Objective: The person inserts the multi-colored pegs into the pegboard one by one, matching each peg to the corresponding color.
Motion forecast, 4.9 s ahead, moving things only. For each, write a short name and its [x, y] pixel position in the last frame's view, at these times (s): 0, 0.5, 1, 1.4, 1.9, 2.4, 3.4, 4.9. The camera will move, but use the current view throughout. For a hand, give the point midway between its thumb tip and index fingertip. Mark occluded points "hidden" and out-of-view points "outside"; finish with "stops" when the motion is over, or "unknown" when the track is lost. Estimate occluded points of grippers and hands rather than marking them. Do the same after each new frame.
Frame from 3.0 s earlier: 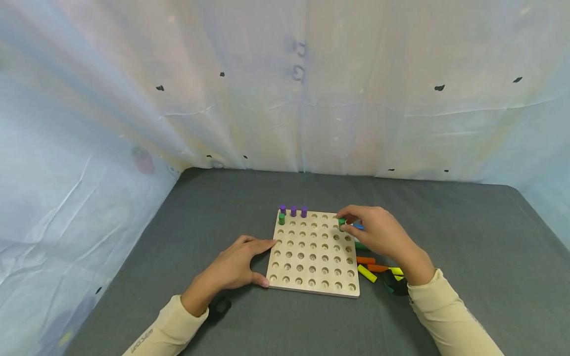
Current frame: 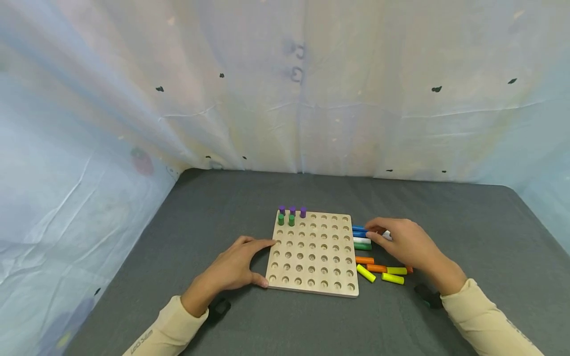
green peg: [362, 246] [362, 246] [362, 246] [359, 246] [361, 246] [362, 248] [359, 239] [327, 226]

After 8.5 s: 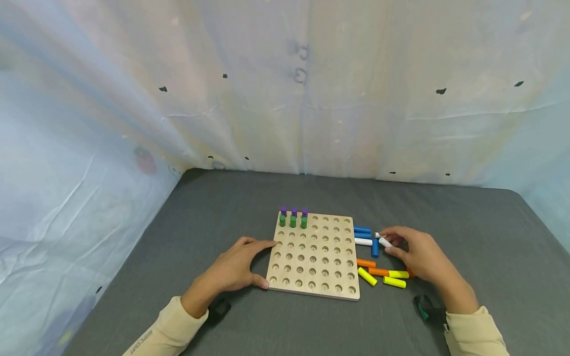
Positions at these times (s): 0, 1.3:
white peg: [386, 243] [289, 229]
right hand: [381, 244] [285, 229]

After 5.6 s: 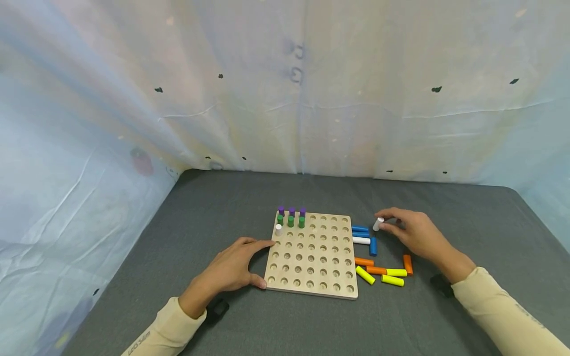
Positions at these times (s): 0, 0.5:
white peg: [378, 224] [339, 221]
right hand: [375, 224] [338, 221]

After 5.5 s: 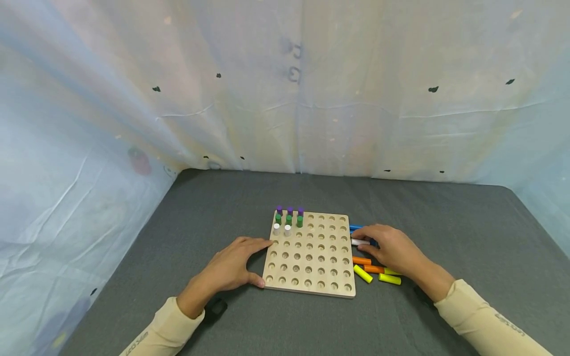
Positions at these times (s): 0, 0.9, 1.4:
white peg: [360, 242] [356, 229] [329, 227]
right hand: [353, 244] [351, 230] [326, 228]

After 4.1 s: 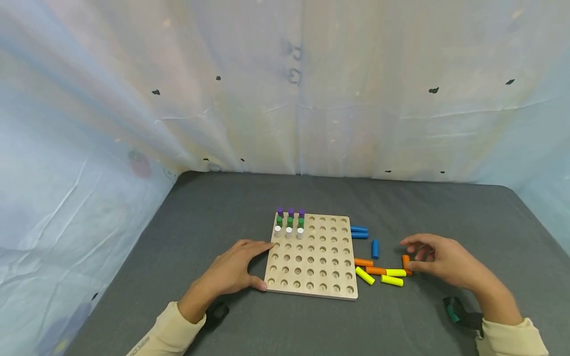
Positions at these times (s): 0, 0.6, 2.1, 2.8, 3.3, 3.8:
orange peg: hidden [399, 258] [397, 248] [393, 248] [375, 238] [329, 237]

